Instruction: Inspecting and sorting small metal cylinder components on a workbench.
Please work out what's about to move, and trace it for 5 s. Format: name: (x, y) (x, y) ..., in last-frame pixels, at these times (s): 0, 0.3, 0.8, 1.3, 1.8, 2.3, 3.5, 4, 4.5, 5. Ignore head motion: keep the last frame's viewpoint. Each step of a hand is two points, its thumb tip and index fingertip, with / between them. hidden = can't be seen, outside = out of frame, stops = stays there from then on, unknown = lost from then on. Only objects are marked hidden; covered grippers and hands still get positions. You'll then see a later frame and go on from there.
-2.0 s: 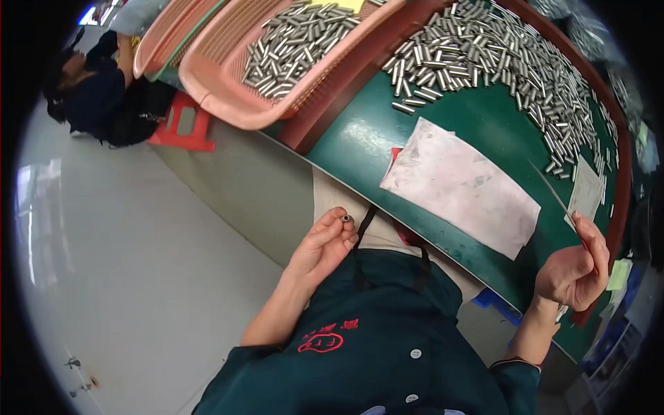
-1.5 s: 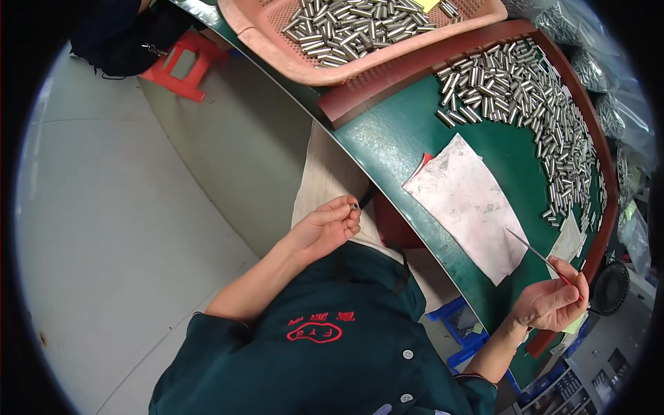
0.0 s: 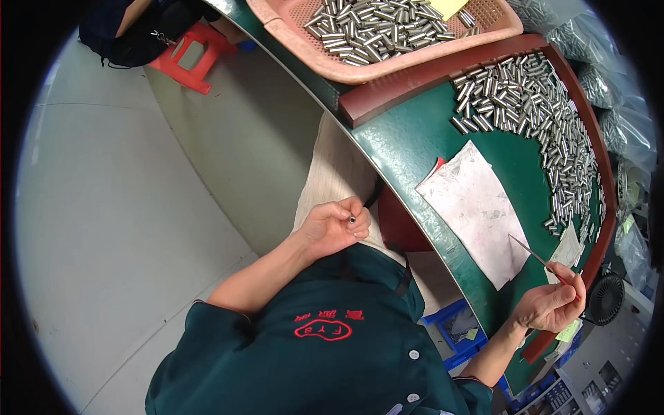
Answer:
red-handled needle file: (543, 261) (540, 263) (544, 260) (540, 277) (544, 269) (547, 266) stops
small hollow metal cylinder: (352, 219) (354, 218) (397, 257) (451, 245) (493, 233) (561, 185) (547, 151) (547, 152) (551, 160) (551, 175)
left hand: (345, 215)/(343, 218) (343, 216)/(348, 217) (390, 262)/(398, 249) (484, 246)/(489, 242) (487, 240)/(493, 235) (566, 176)/(568, 174) (551, 155)/(548, 147) (550, 155)/(550, 146) (549, 161)/(550, 154) (557, 168)/(555, 174)
right hand: (571, 296)/(576, 276) (569, 297)/(574, 276) (548, 267)/(552, 263) (535, 265)/(549, 270) (540, 266)/(551, 269) (541, 264)/(553, 265) (548, 256)/(560, 257) (549, 256)/(561, 258) (552, 261)/(562, 262) (553, 263)/(561, 263)

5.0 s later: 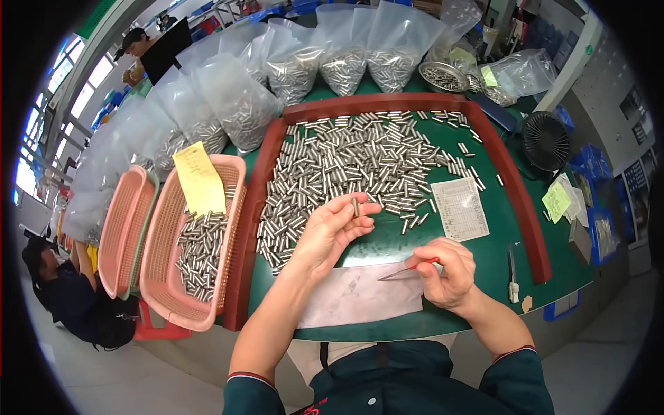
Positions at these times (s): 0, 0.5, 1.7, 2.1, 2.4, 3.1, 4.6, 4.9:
red-handled needle file: (409, 268) (408, 269) (409, 266) (412, 270) (407, 266) (407, 269) (410, 274) (448, 251)
small hollow metal cylinder: (356, 207) (357, 202) hidden (212, 189) hidden hidden hidden hidden
small hollow metal cylinder: hidden hidden hidden hidden hidden hidden (358, 210) (376, 210)
left hand: (349, 203)/(363, 198) (357, 205)/(360, 202) (340, 202)/(343, 199) (223, 181)/(223, 164) (269, 170)/(276, 167) (328, 195)/(331, 192) (351, 211)/(349, 209) (369, 214)/(377, 216)
right hand: (407, 264)/(414, 254) (410, 266)/(417, 252) (415, 258)/(420, 246) (427, 262)/(428, 248) (421, 259)/(424, 246) (412, 266)/(418, 253) (405, 270)/(411, 260) (462, 280)/(468, 261)

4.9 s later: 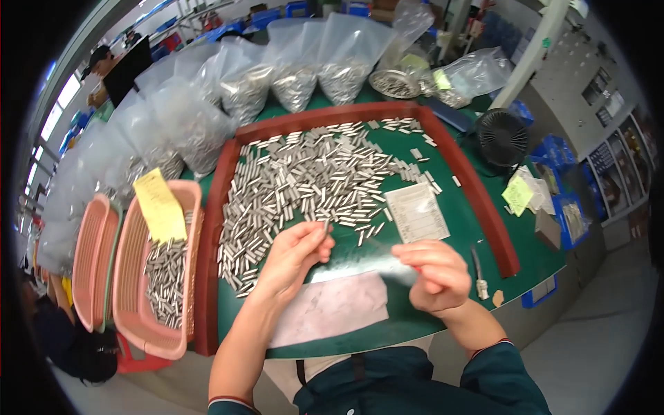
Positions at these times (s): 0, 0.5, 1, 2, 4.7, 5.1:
red-handled needle file: (398, 259) (367, 267) (364, 266) (370, 267) (392, 267) (398, 259)
small hollow metal cylinder: (326, 225) (336, 237) (340, 242) (326, 239) (352, 236) (338, 224)
left hand: (318, 230)/(328, 231) (332, 243)/(333, 241) (337, 249)/(336, 245) (321, 247)/(323, 242) (344, 244)/(346, 242) (341, 233)/(332, 227)
right hand: (416, 286)/(421, 266) (378, 314)/(390, 302) (372, 316)/(384, 303) (372, 300)/(386, 282) (422, 293)/(415, 273) (448, 301)/(437, 277)

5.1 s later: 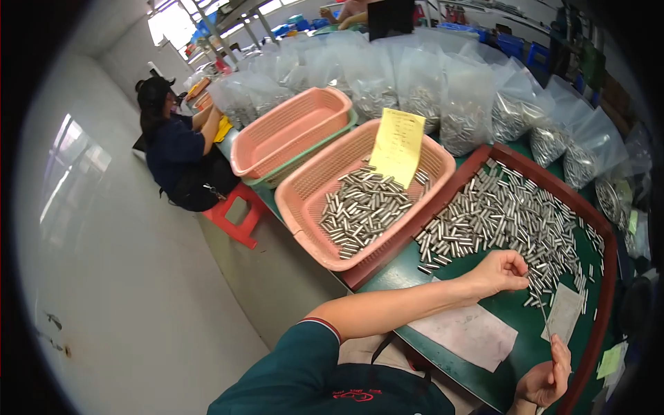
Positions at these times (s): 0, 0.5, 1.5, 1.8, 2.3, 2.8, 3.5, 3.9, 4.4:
red-handled needle file: (549, 332) (536, 324) (530, 319) (530, 323) (540, 320) (526, 339) (515, 341) (515, 339) (516, 335)
small hollow metal cylinder: (527, 278) (511, 278) (511, 284) (512, 282) (520, 276) (515, 268) (488, 297) (448, 295) (437, 298)
left hand: (525, 286)/(521, 276) (510, 287)/(507, 275) (509, 293)/(506, 283) (511, 288)/(508, 279) (514, 281)/(516, 274) (510, 269)/(509, 265) (485, 300)/(485, 290) (444, 295)/(443, 293) (437, 298)/(434, 296)
right hand: (547, 384)/(557, 362) (523, 358)/(534, 350) (512, 344)/(529, 335) (515, 345)/(532, 338) (530, 340)/(543, 338) (512, 357)/(530, 351) (507, 338)/(523, 337) (511, 337)/(525, 334) (513, 333)/(525, 332)

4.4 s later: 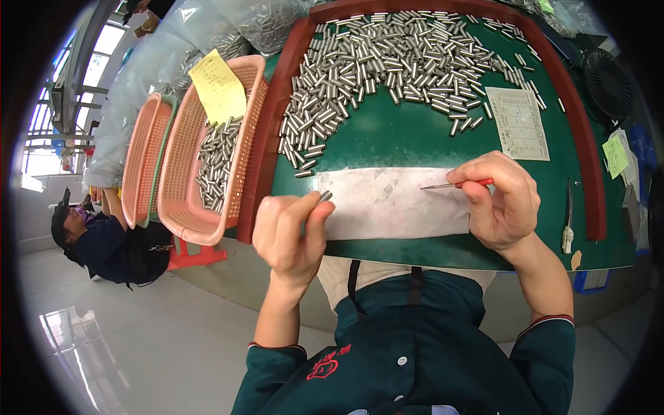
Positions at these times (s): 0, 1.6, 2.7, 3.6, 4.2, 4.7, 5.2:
red-handled needle file: (455, 185) (454, 180) (454, 179) (456, 198) (482, 165) (484, 154) (483, 157)
small hollow metal cylinder: (324, 197) (356, 267) (348, 273) (387, 89) (402, 110) (403, 115) (391, 113)
left hand: (327, 197)/(315, 198) (347, 269)/(351, 266) (340, 277)/(341, 272) (375, 99)/(383, 83) (389, 112)/(396, 105) (391, 113)/(398, 108) (374, 98)/(388, 121)
right hand: (449, 184)/(466, 173) (496, 180)/(498, 152) (494, 177)/(495, 152) (449, 194)/(463, 195) (493, 190)/(497, 174) (492, 173)/(499, 160) (493, 183)/(497, 164)

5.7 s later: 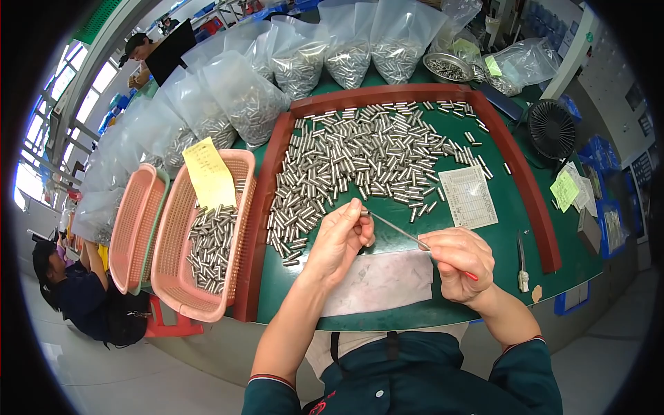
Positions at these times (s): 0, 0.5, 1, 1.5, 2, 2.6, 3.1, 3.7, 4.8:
red-handled needle file: (425, 246) (423, 245) (443, 232) (436, 237) (435, 239) (412, 234) (415, 228) (418, 232) (421, 242)
small hollow metal cylinder: (364, 213) (366, 210) (362, 216) (340, 286) (313, 302) (285, 350) (287, 349) (291, 349) (300, 352)
left hand: (351, 199)/(361, 219) (353, 203)/(364, 215) (360, 220)/(358, 212) (343, 288)/(331, 285) (313, 310)/(308, 296) (281, 357)/(281, 350) (284, 355)/(285, 350) (288, 356)/(288, 351) (304, 359)/(299, 352)
right hand: (428, 264)/(432, 249) (424, 267)/(432, 250) (454, 243)/(453, 231) (440, 244)/(446, 231) (445, 248)/(447, 233) (450, 241)/(440, 225) (450, 234)/(439, 221) (451, 238)/(439, 225) (452, 251)/(440, 235)

